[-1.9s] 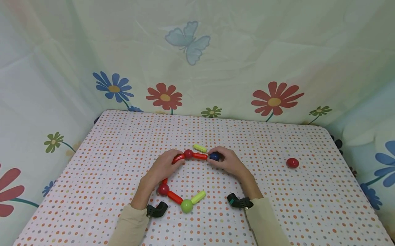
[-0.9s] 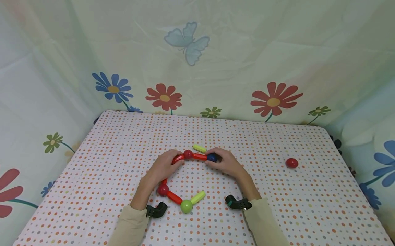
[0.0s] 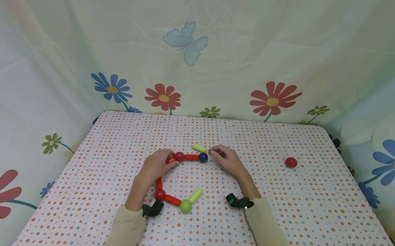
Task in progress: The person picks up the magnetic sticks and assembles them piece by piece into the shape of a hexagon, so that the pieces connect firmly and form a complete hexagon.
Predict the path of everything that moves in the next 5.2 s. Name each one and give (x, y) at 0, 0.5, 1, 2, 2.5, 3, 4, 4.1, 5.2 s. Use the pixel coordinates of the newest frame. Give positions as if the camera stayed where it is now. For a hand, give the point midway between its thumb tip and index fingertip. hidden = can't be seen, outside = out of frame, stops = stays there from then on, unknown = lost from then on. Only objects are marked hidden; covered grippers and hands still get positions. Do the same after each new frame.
red and green magnetic stick-and-ball assembly: (173, 200) (174, 206) (177, 211) stops
blue magnetic ball: (203, 157) (194, 156) (189, 157) (181, 155) (181, 156) (182, 158) (180, 156) (178, 155) (177, 153)
lime green magnetic stick: (199, 148) (199, 148) (198, 148) (194, 157) (193, 157) (194, 157) (192, 157) (190, 156) (188, 153)
red magnetic ball: (291, 162) (291, 162) (291, 162) (291, 162) (291, 162) (291, 162) (291, 162) (291, 162) (283, 158)
left hand: (185, 160) (179, 162) (190, 160) (190, 156) (190, 156) (191, 157) (191, 156) (190, 155) (188, 152)
right hand: (219, 152) (218, 152) (209, 155) (203, 157) (201, 158) (202, 157) (202, 158) (205, 159) (288, 154)

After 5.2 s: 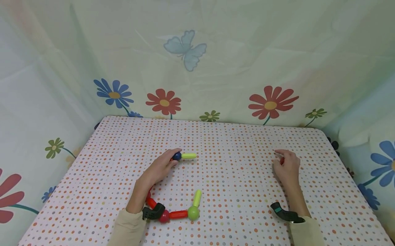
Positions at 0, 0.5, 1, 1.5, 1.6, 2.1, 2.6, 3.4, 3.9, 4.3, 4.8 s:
blue magnetic ball: (177, 156) (178, 157) (178, 158) (178, 158) (177, 158) (179, 159) (180, 162) (181, 158) (185, 160) (190, 165) (193, 164)
lime green magnetic stick: (189, 156) (189, 157) (190, 158) (190, 159) (190, 159) (191, 161) (192, 163) (193, 161) (193, 166) (196, 174) (197, 174)
red magnetic ball: (282, 161) (274, 157) (239, 159) (202, 162) (202, 162) (203, 163) (203, 163) (204, 165) (203, 174) (204, 186) (204, 185)
left hand: (188, 156) (189, 157) (189, 157) (189, 157) (189, 158) (189, 159) (171, 172) (174, 165) (172, 166) (176, 165) (179, 164)
right hand: (287, 156) (279, 152) (242, 156) (206, 161) (205, 161) (206, 161) (207, 162) (209, 164) (208, 168) (208, 176) (209, 175)

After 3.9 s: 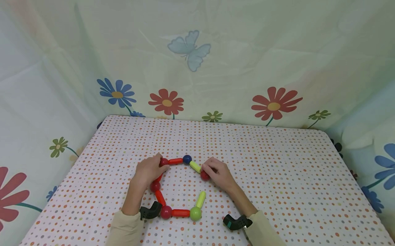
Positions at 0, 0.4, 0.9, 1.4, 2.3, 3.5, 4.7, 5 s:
red and green magnetic stick-and-ball assembly: (181, 213) (181, 214) (181, 211) (181, 212) (181, 211) (196, 195) (199, 194) (199, 193)
blue magnetic ball: (187, 160) (192, 165) (195, 164) (195, 164) (195, 163) (208, 153) stops
lime green magnetic stick: (196, 167) (198, 174) (199, 174) (199, 174) (200, 174) (215, 163) (214, 161) (214, 160)
red magnetic ball: (206, 175) (206, 186) (207, 186) (207, 186) (207, 185) hidden hidden hidden
left hand: (174, 166) (179, 165) (181, 164) (205, 206) (183, 180) (191, 161) (192, 163) (192, 165)
right hand: (211, 169) (211, 177) (211, 175) (211, 175) (208, 173) (219, 163) (223, 159) (224, 157)

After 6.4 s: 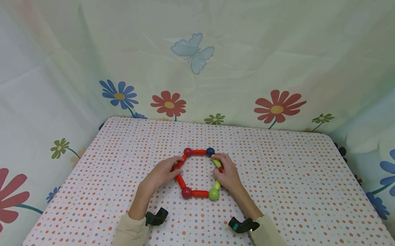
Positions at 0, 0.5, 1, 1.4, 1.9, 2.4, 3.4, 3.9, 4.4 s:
red magnetic ball: (222, 169) (223, 168) (224, 167) (225, 165) stops
right hand: (222, 164) (224, 163) (224, 163) (227, 160) (227, 158) (228, 157) (229, 154) stops

